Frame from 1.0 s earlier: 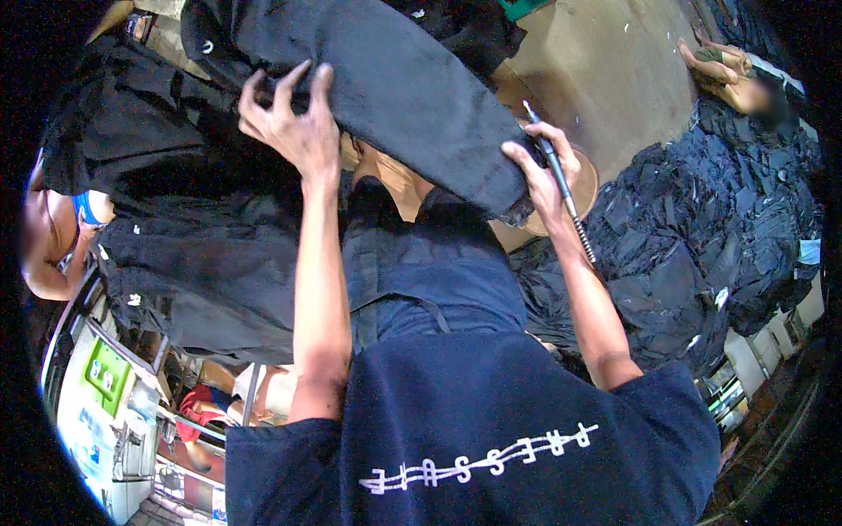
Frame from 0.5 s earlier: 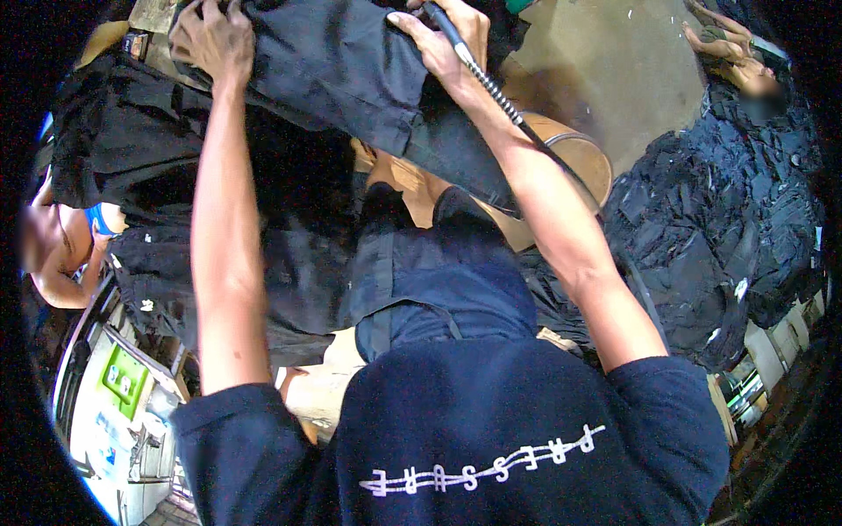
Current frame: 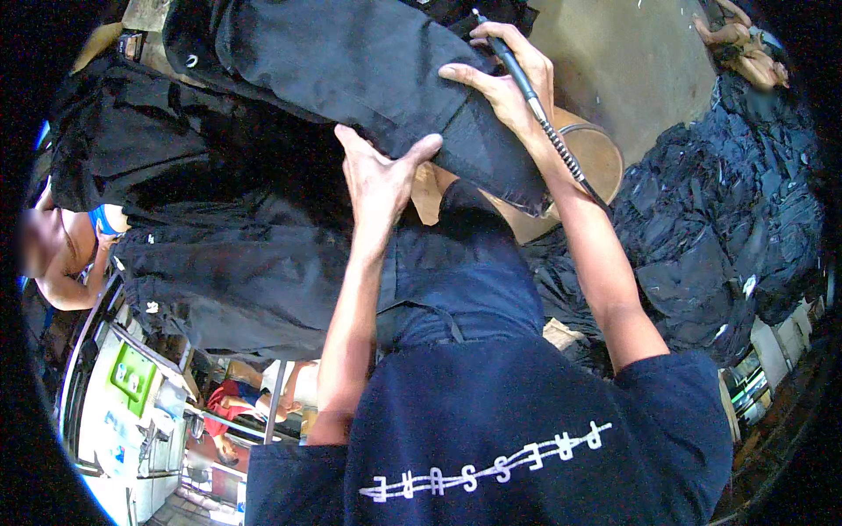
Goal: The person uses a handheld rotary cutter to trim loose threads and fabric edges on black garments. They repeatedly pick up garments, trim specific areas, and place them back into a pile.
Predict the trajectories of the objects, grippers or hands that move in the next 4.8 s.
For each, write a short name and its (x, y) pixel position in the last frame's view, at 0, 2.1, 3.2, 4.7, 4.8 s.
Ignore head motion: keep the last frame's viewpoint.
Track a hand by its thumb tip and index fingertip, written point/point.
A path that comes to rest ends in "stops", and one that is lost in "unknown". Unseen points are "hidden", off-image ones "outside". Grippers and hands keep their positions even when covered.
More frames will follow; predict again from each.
handheld rotary tool with flexible shaft: (516, 72) (495, 190) (489, 183) (505, 171) (508, 171)
black trousers: (342, 66) (379, 109) (376, 102) (381, 99) (383, 98)
left hand: (433, 135)/(358, 113) (416, 164)/(380, 136) (412, 156)/(376, 132) (408, 151)/(402, 140) (407, 152)/(402, 142)
right hand: (445, 73)/(474, 37) (473, 164)/(470, 152) (468, 162)/(463, 148) (485, 149)/(479, 136) (486, 147)/(482, 133)

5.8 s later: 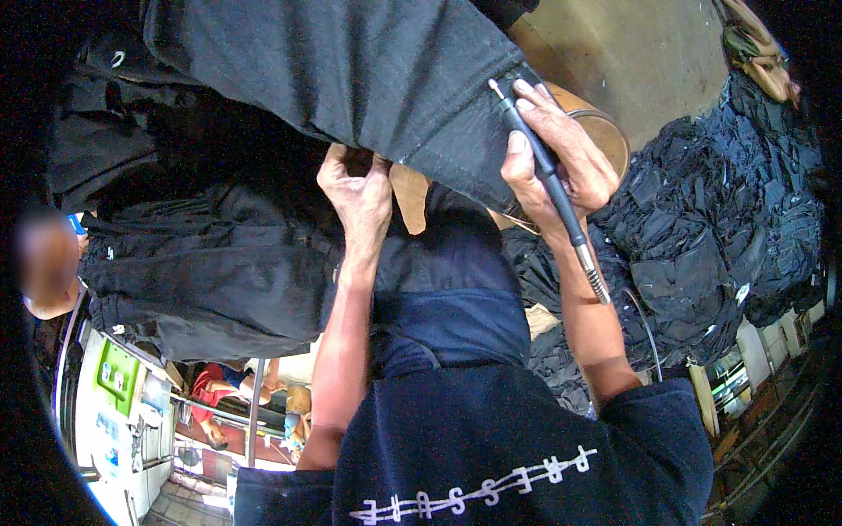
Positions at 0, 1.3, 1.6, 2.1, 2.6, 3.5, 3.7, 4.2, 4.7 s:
handheld rotary tool with flexible shaft: (542, 160) (522, 174) (517, 181) (506, 193) (503, 196) (526, 170) (515, 184) (629, 188) (613, 147)
black trousers: (349, 68) (350, 80) (353, 81) (354, 81) (357, 80) (356, 81) (354, 76) (286, 18) (361, 27)
left hand: (386, 146)/(375, 133) (392, 144)/(379, 128) (393, 140)/(379, 123) (398, 137)/(381, 125) (395, 140)/(380, 123) (396, 140)/(379, 121) (395, 140)/(380, 122) (242, 149)/(189, 128) (163, 48)/(164, 33)
right hand: (519, 128)/(525, 101) (499, 148)/(497, 122) (493, 152)/(490, 130) (480, 166)/(469, 149) (478, 165)/(464, 151) (507, 147)/(503, 119) (495, 157)/(489, 136) (614, 123)/(608, 99) (572, 106)/(592, 94)

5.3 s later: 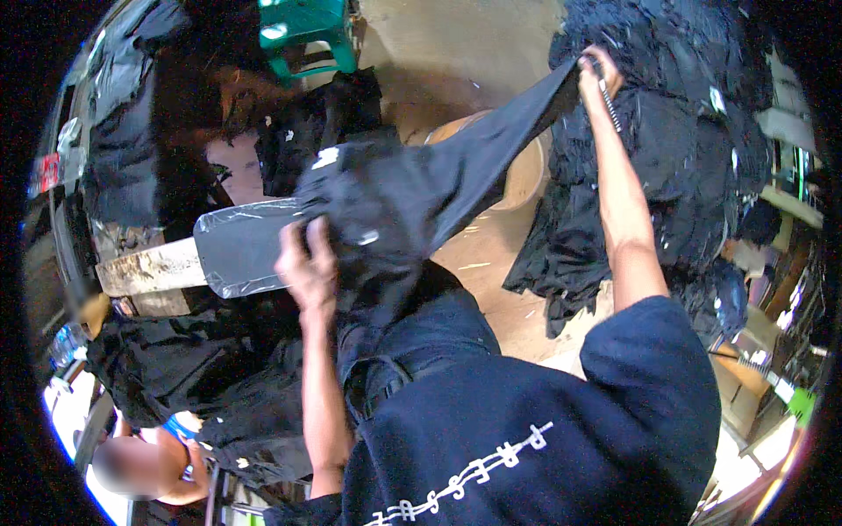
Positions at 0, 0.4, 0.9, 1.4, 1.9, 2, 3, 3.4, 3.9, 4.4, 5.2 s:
handheld rotary tool with flexible shaft: (600, 76) (437, 66) (341, 219) (253, 273) (250, 281) (250, 281) (247, 281) (246, 278) (242, 277) (243, 272) (240, 267)
black trousers: (414, 191) (325, 221) (252, 244) (220, 247) (219, 251) (220, 251) (222, 253) (222, 249) (221, 245) stops
left hand: (315, 219)/(306, 220) (242, 226)/(233, 230) (220, 262)/(187, 269) (238, 282)/(210, 277) (240, 285)/(210, 281) (241, 284)/(211, 281) (239, 283)/(209, 284) stops
right hand: (582, 58)/(585, 50) (398, 76)/(396, 58) (322, 234)/(311, 219) (248, 275)/(234, 269) (242, 283)/(232, 276) (243, 282)/(233, 277) (241, 279)/(228, 276) (240, 277)/(228, 274) (235, 276)/(227, 270) (238, 272)/(227, 268) (233, 266)/(225, 259)

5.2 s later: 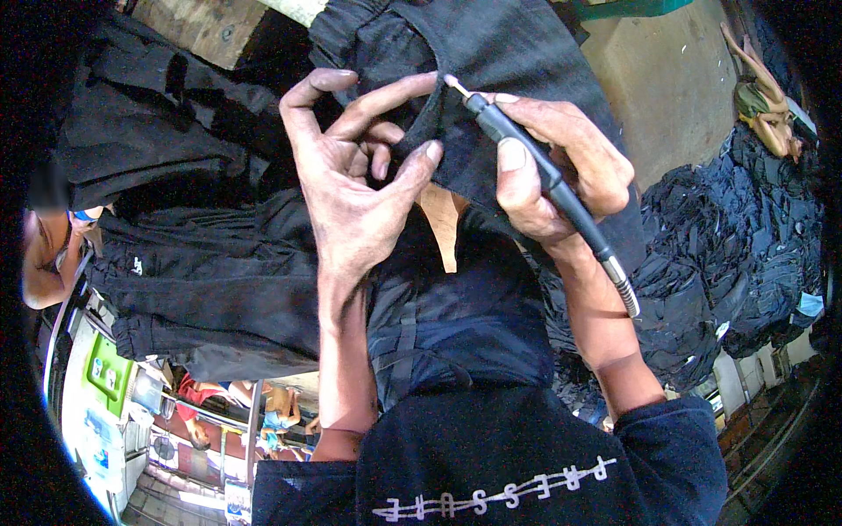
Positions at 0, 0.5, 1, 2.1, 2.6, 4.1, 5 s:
handheld rotary tool with flexible shaft: (537, 160) (537, 151) (646, 207) (603, 150) (657, 184) (592, 296) (603, 280)
black trousers: (520, 59) (519, 51) (525, 123) (465, 78) (497, 133) (512, 194) (514, 191)
left hand: (442, 147)/(350, 74) (447, 148)/(356, 75) (466, 140)/(384, 46) (301, 55)/(286, 65) (543, 239)/(517, 203) (531, 245)/(517, 229) (528, 245)/(513, 229)
right hand: (512, 133)/(506, 100) (507, 123)/(511, 86) (627, 192)/(624, 156) (545, 133)/(597, 106) (615, 162)/(631, 147) (576, 268)/(581, 265) (596, 257)/(602, 246)

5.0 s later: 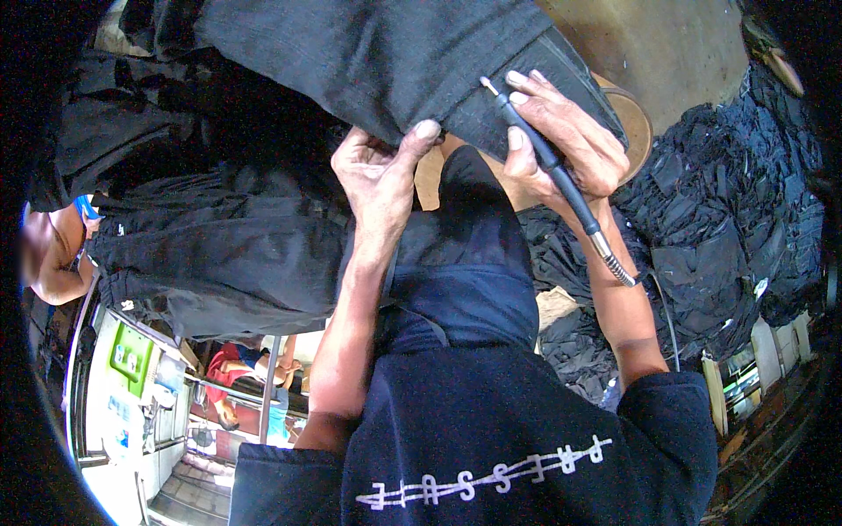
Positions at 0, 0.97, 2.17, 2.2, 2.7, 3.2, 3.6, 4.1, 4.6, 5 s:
handheld rotary tool with flexible shaft: (542, 151) (542, 159) (565, 153) (563, 143) (544, 162) (573, 133) (557, 155) (569, 134) (582, 120) (577, 125)
black trousers: (375, 59) (368, 57) (375, 55) (373, 49) (375, 49) (372, 45) stops
left hand: (432, 126)/(414, 114) (424, 129)/(413, 122) (417, 129)/(409, 129) (415, 128)/(408, 127) (417, 125)/(409, 116) (400, 118)/(393, 114) (403, 121)/(401, 115) (398, 120)/(381, 111) (401, 126)/(388, 109) (401, 124)/(377, 112)
right hand: (522, 120)/(520, 98) (516, 126)/(512, 106) (540, 120)/(537, 98) (540, 117)/(537, 94) (520, 131)/(510, 110) (552, 104)/(551, 81) (527, 125)/(518, 102) (544, 105)/(542, 85) (558, 92)/(564, 66) (553, 100)/(557, 79)

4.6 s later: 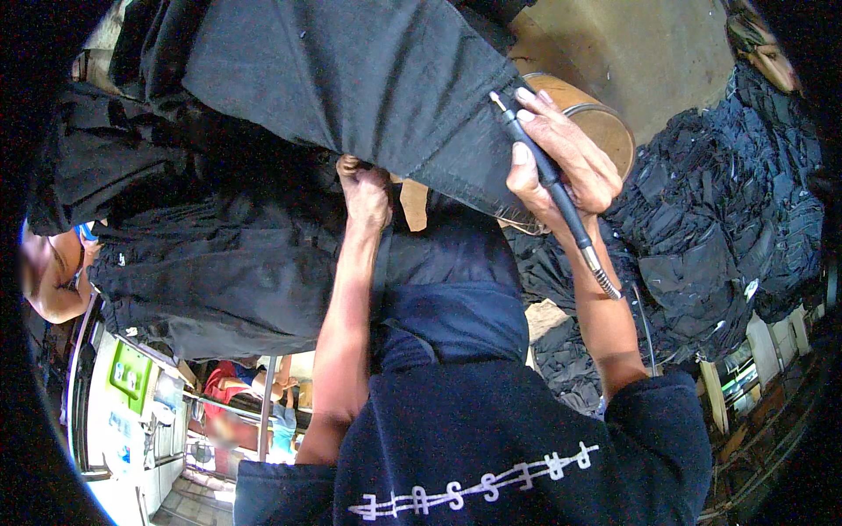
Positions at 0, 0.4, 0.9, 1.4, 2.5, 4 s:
handheld rotary tool with flexible shaft: (542, 164) (537, 171) (526, 187) (514, 198) (633, 160) (718, 313)
black trousers: (345, 79) (345, 84) (346, 84) (351, 84) (296, 34) (693, 224)
left hand: (381, 162)/(368, 147) (381, 160)/(358, 149) (383, 155)/(367, 145) (386, 160)/(379, 160) (246, 155)/(195, 133) (681, 162)/(675, 145)
right hand: (519, 137)/(524, 112) (515, 146)/(517, 127) (505, 158)/(500, 142) (492, 172)/(482, 158) (617, 97)/(604, 79) (727, 292)/(733, 294)

